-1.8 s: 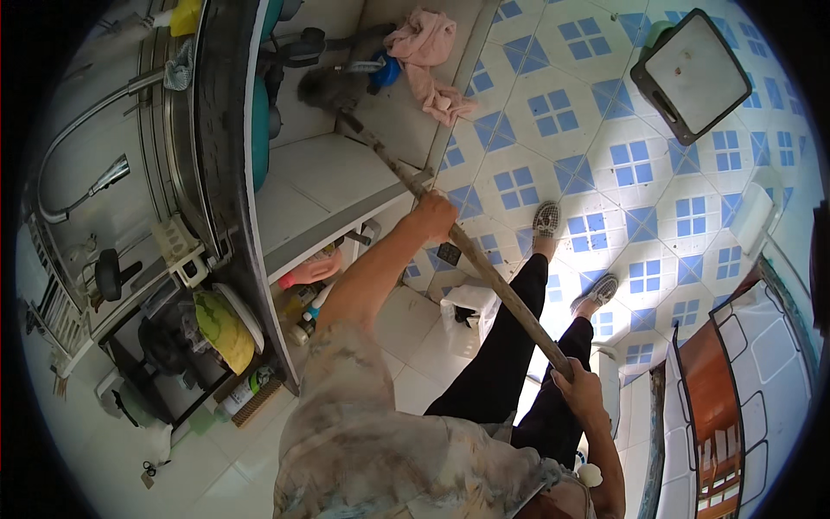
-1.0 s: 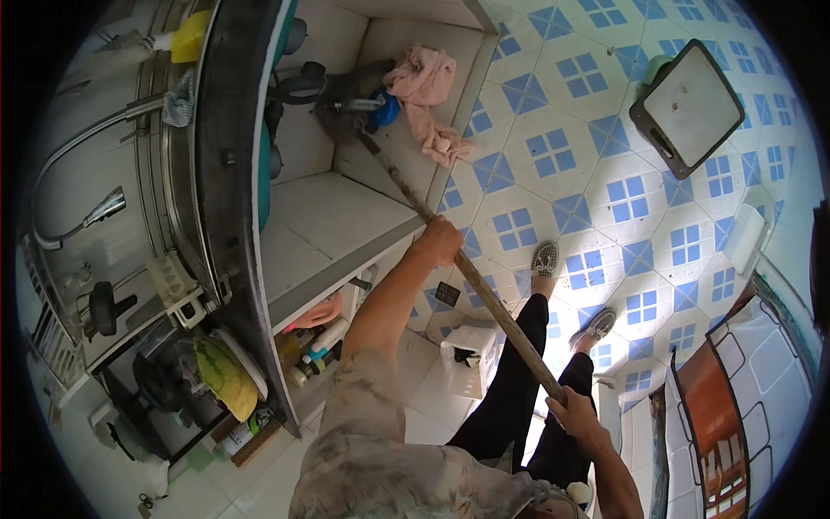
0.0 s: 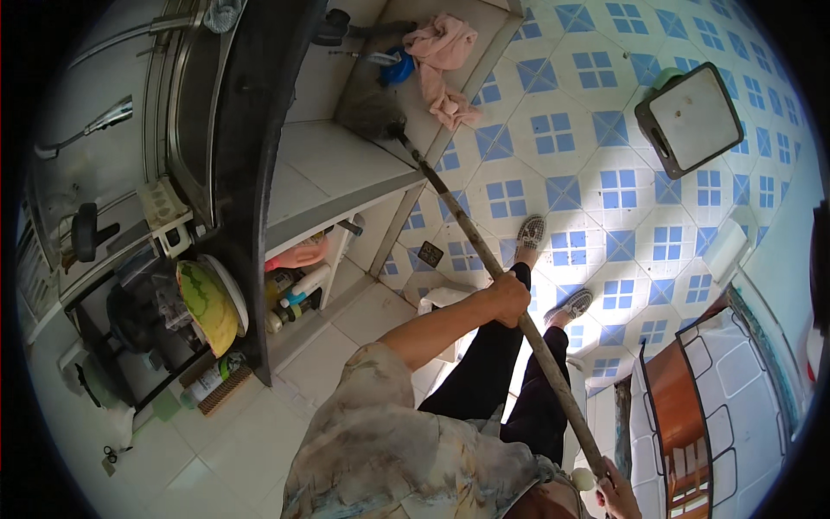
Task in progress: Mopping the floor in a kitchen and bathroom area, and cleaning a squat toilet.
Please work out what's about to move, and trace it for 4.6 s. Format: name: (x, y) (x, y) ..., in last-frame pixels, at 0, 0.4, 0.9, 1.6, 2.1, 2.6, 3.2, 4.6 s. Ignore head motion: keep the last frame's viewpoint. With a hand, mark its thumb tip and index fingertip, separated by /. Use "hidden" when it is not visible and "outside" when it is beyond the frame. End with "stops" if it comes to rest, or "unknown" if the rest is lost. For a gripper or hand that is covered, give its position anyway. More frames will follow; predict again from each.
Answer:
string mop with wooden handle: (480, 247) (453, 230) (456, 236) (447, 259) (475, 238) (455, 246) (486, 246) (520, 361)
left hand: (508, 316)/(509, 307) (445, 238)/(446, 227) (437, 235)/(440, 230) (496, 309)/(490, 300) (456, 237)/(456, 230) (444, 246)/(442, 240) (511, 282)/(509, 275) (571, 411)/(567, 404)
right hand: (600, 480)/(600, 466) (570, 388)/(574, 363) (577, 379)/(582, 356) (656, 447)/(654, 438) (609, 376)/(611, 360) (603, 395)/(606, 385) (679, 419)/(677, 410) (699, 506)/(704, 498)

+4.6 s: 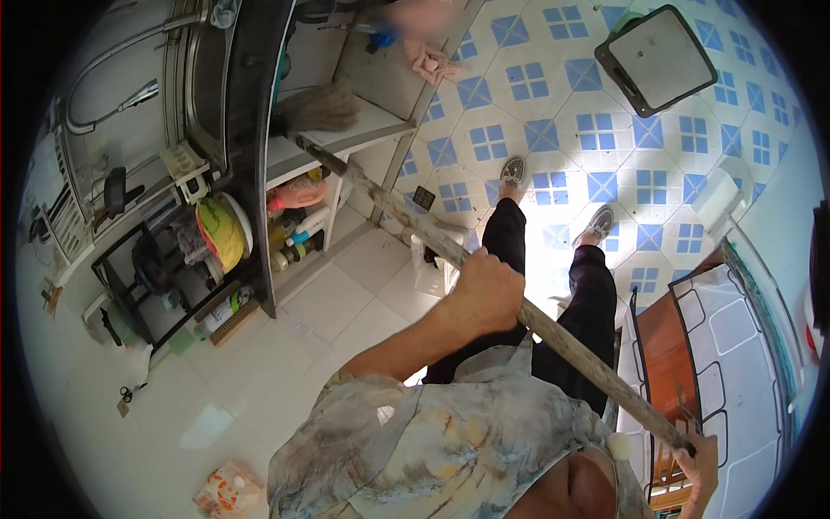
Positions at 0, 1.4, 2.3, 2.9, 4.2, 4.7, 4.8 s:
string mop with wooden handle: (460, 258) (468, 217) (443, 157) (491, 234) (537, 227) (476, 203) (453, 181)
left hand: (509, 306)/(503, 297) (521, 264)/(519, 255) (435, 161)/(433, 154) (563, 281)/(549, 274) (551, 255)/(549, 245) (474, 207)/(473, 200) (449, 188)/(448, 179)
right hand: (675, 454)/(683, 448) (681, 435)/(682, 455) (582, 279)/(597, 303) (748, 438)/(759, 440) (708, 427)/(713, 435) (589, 356)/(605, 371) (562, 320)/(580, 339)

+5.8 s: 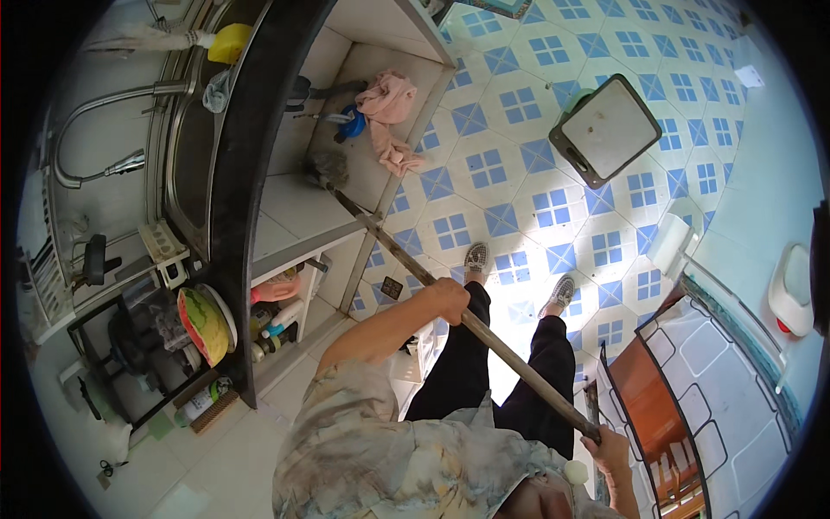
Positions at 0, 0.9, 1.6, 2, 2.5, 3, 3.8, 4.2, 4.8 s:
string mop with wooden handle: (441, 291) (503, 210) (462, 177) (499, 177) (451, 171) (464, 145) (553, 210) (539, 190) (474, 150)
left hand: (450, 318)/(450, 310) (511, 240)/(516, 233) (467, 182)/(468, 179) (497, 177)/(499, 173) (440, 164)/(444, 156) (434, 129)/(436, 127) (569, 261)/(570, 254) (543, 211)/(546, 203) (462, 152)/(464, 149)
right hand: (581, 442)/(597, 440) (593, 425)/(606, 426) (572, 358)/(586, 361) (591, 356)/(608, 365) (555, 346)/(574, 349) (558, 284)/(580, 293) (619, 466)/(633, 472) (649, 408)/(661, 411) (589, 314)/(607, 327)

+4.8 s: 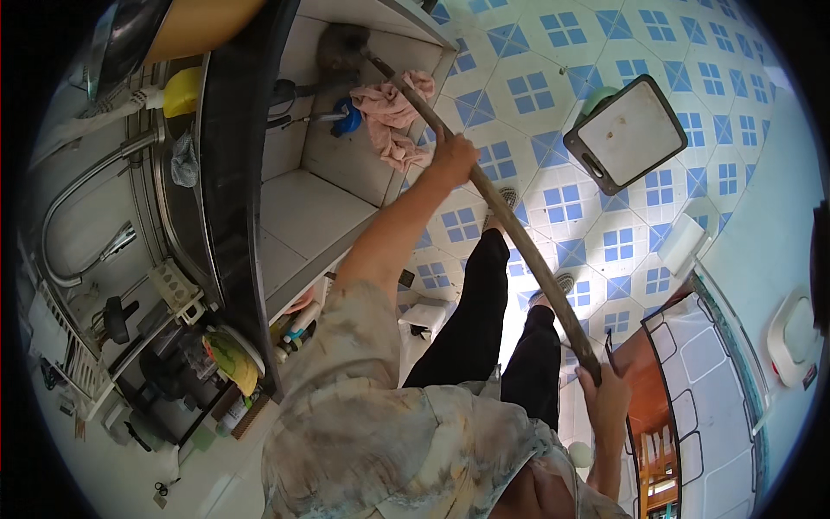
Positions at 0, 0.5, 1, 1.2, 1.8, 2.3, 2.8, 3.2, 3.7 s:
string mop with wooden handle: (480, 182) (506, 242) (509, 332) (496, 341) (487, 299) (492, 324) (439, 307) (416, 257) (428, 272)
left hand: (467, 169)/(469, 165) (518, 280)/(520, 270) (544, 380)/(542, 375) (534, 384)/(531, 379) (530, 390)/(531, 383) (536, 391)/(534, 384) (469, 343)/(469, 336) (410, 250)/(413, 242) (415, 267)/(414, 261)
right hand: (581, 370)/(596, 378) (598, 440)/(609, 443) (626, 485)/(642, 484) (626, 477)/(643, 477) (614, 485)/(630, 473) (636, 479)/(652, 468) (601, 445)/(616, 441) (524, 377)/(543, 379) (538, 382)/(556, 386)

